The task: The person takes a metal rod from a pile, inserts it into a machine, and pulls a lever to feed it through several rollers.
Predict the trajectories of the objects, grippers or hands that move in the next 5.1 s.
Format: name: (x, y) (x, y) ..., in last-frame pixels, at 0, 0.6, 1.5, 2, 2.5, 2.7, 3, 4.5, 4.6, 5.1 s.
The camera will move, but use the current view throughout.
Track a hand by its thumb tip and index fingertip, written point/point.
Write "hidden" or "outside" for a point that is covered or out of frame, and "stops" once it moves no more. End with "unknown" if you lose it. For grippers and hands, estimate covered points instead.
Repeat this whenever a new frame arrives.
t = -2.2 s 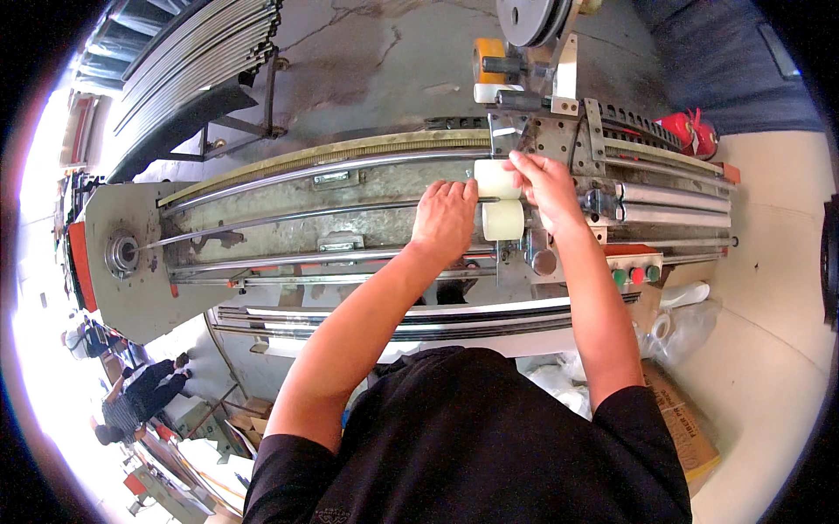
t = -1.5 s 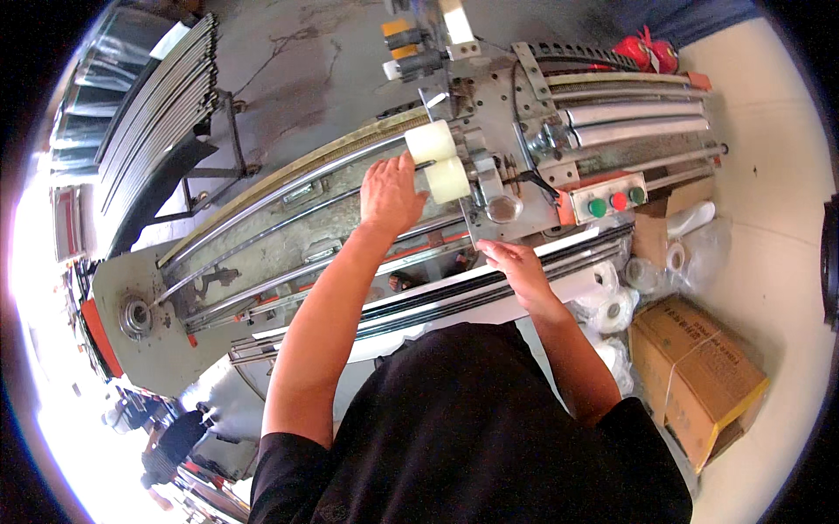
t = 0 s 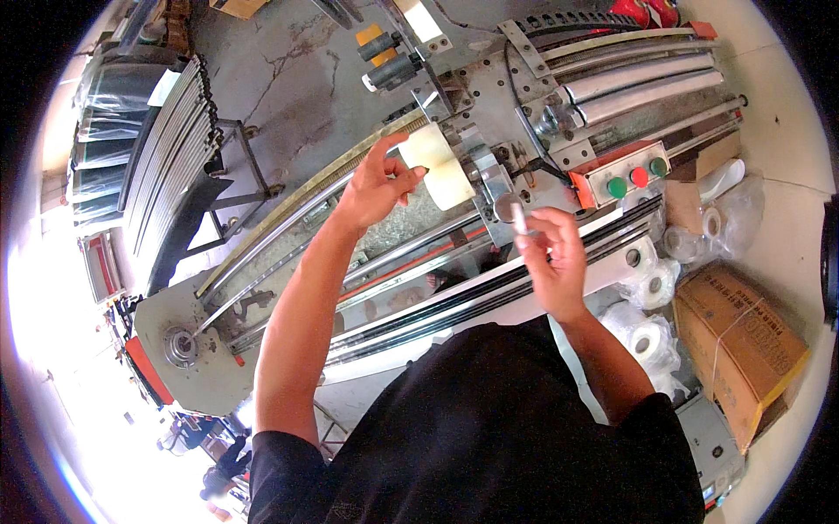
small strip of white tape: (518, 219) (430, 185) (439, 192) (442, 180) (424, 156) (445, 196) (444, 208) hidden hidden hidden
left hand: (423, 171)/(409, 144) (421, 177)/(421, 171) (417, 177)/(407, 177) (418, 178)/(402, 178) (417, 184)/(399, 177) (421, 179)/(417, 162) (426, 174)/(425, 176) (407, 196)/(397, 169) (338, 204)/(313, 182) (241, 294)/(247, 290)
right hand: (516, 241)/(532, 213) (428, 195)/(444, 177) (458, 173)/(449, 182) (454, 144)/(446, 158) (435, 126)/(421, 130) (447, 175)/(437, 179) (429, 181)/(429, 193) (388, 211)/(385, 197) (386, 206)/(382, 199) (479, 158)/(474, 158)

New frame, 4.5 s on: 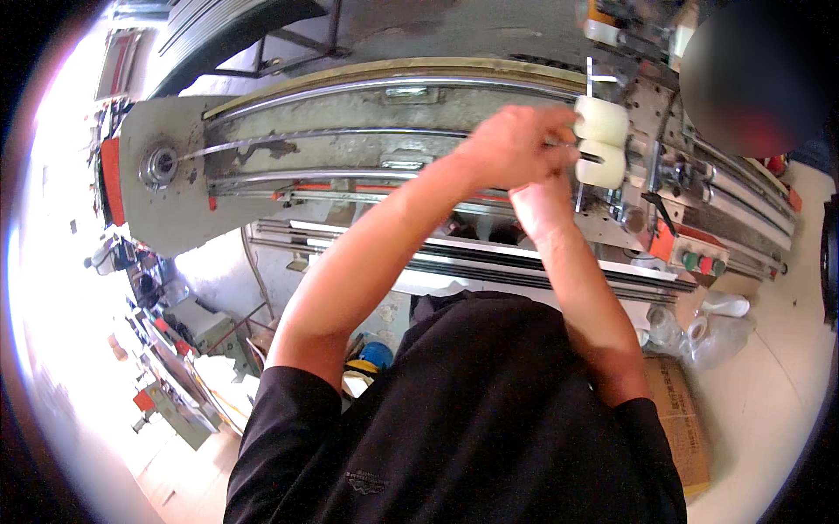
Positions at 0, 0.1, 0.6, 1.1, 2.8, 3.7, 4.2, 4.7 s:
dark wrapped metal rod: (391, 131) (383, 128) (371, 129) (452, 277) hidden hidden hidden hidden
left hand: (565, 148)/(564, 117) (481, 102)/(465, 63) (269, 133)/(280, 132) (425, 271)/(429, 273) unknown
right hand: (523, 144)/(520, 128) (525, 138)/(517, 128) (631, 164)/(617, 157) (672, 304)/(663, 303) unknown

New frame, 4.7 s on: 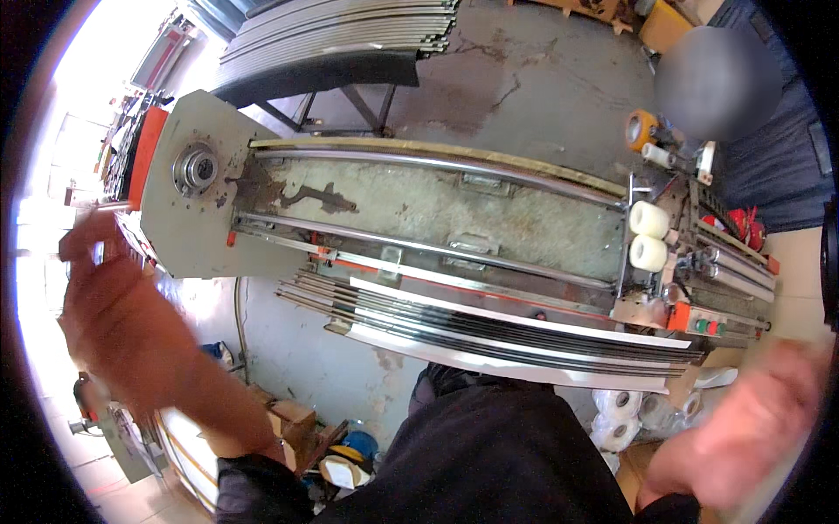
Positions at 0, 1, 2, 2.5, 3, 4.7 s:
tapered metal rod with black wrap: hidden (429, 327) (630, 296) (664, 256) (666, 252) (675, 273)
left hand: (96, 281)/(84, 216) (293, 280)/(292, 276) (412, 236)/(421, 235) (489, 198)/(492, 198) (503, 182)/(497, 169) (502, 275)/(504, 253)

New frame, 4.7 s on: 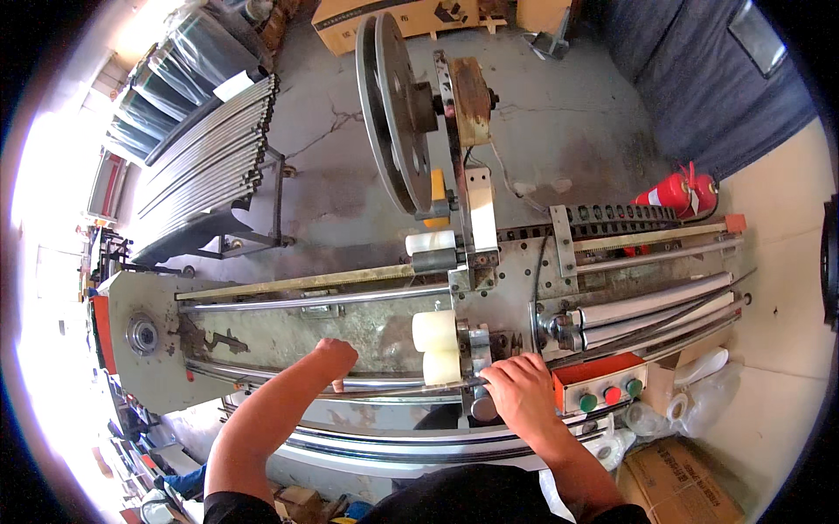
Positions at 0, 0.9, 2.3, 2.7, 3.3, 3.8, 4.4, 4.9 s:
left hand: (340, 393)/(348, 368) (410, 204)/(392, 197) (436, 304)/(440, 301) (434, 389)/(434, 391) (427, 267)/(410, 240) (435, 283)/(439, 284) (425, 349)/(428, 349) (423, 355)/(414, 367)
right hand: (490, 382)/(486, 374) (491, 385)/(489, 374) (492, 386)/(490, 374) (494, 397)/(491, 384) (498, 397)/(494, 383) (496, 394)/(493, 381) stops

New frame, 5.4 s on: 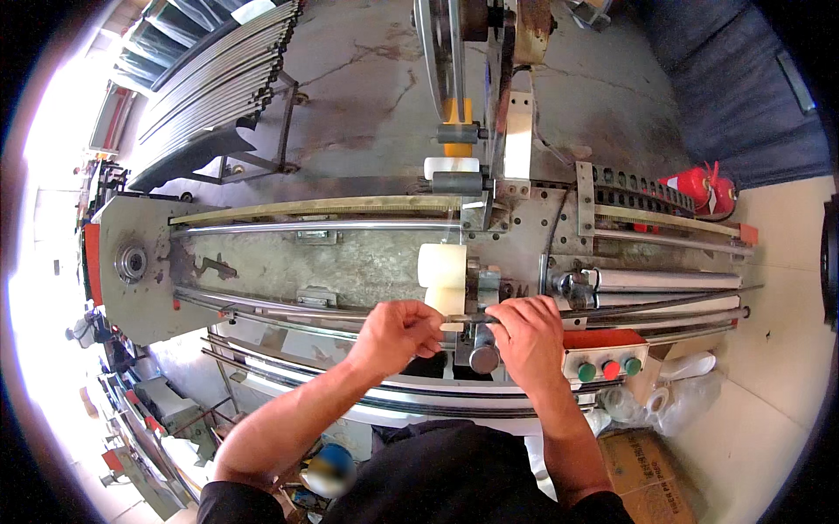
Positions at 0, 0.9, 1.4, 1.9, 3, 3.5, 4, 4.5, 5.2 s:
tapered metal rod with black wrap: (482, 318) (486, 313) (488, 317) (490, 307) (537, 284) (526, 286) (528, 286) (504, 291) (378, 283)
left hand: (437, 318)/(440, 323) (441, 311)/(437, 267) (434, 324)/(440, 265) (425, 313)/(417, 264) (442, 328)/(444, 277) (446, 327)/(449, 277) (446, 331)/(448, 278) (441, 337)/(446, 280) (320, 306)/(316, 269)
right hand: (492, 325)/(494, 311) (494, 321)/(494, 304) (494, 321)/(496, 309) (498, 314)/(505, 301) (592, 362)/(618, 341) (610, 378)/(631, 357) (493, 414)/(490, 399) (487, 423)/(482, 412) (363, 427)/(354, 408)

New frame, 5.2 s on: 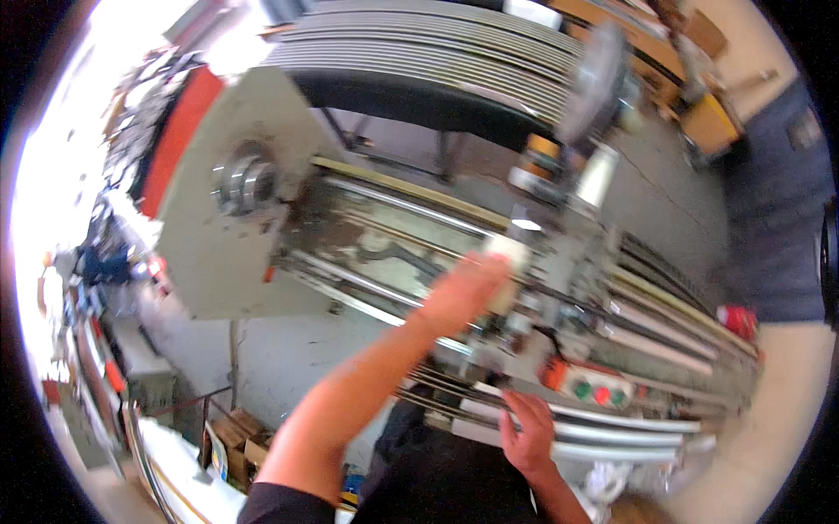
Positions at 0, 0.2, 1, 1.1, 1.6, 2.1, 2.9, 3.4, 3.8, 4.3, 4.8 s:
tapered metal rod with black wrap: (557, 296) (515, 281) (484, 275) (474, 273) (469, 264) (464, 259) (465, 260) (454, 250) (453, 248) (413, 241) (405, 239)
left hand: (485, 303)/(504, 270) (417, 296)/(439, 247) (351, 272)/(373, 235) (348, 275)/(367, 237) (341, 236)/(348, 207) (332, 235)/(341, 215) (340, 239)/(344, 219) (336, 238)/(339, 219) (363, 250)/(370, 233) (334, 238)/(335, 227) (346, 244)/(353, 224)
right hand: (503, 414)/(505, 395) (493, 417)/(496, 395) (686, 332)/(689, 332) (686, 329)/(688, 328) (690, 329)/(694, 326) (687, 325)/(693, 318) (682, 334)/(692, 324) (676, 336)/(692, 323) (657, 332)/(674, 319) (624, 331)/(643, 306) (595, 327)/(617, 301)

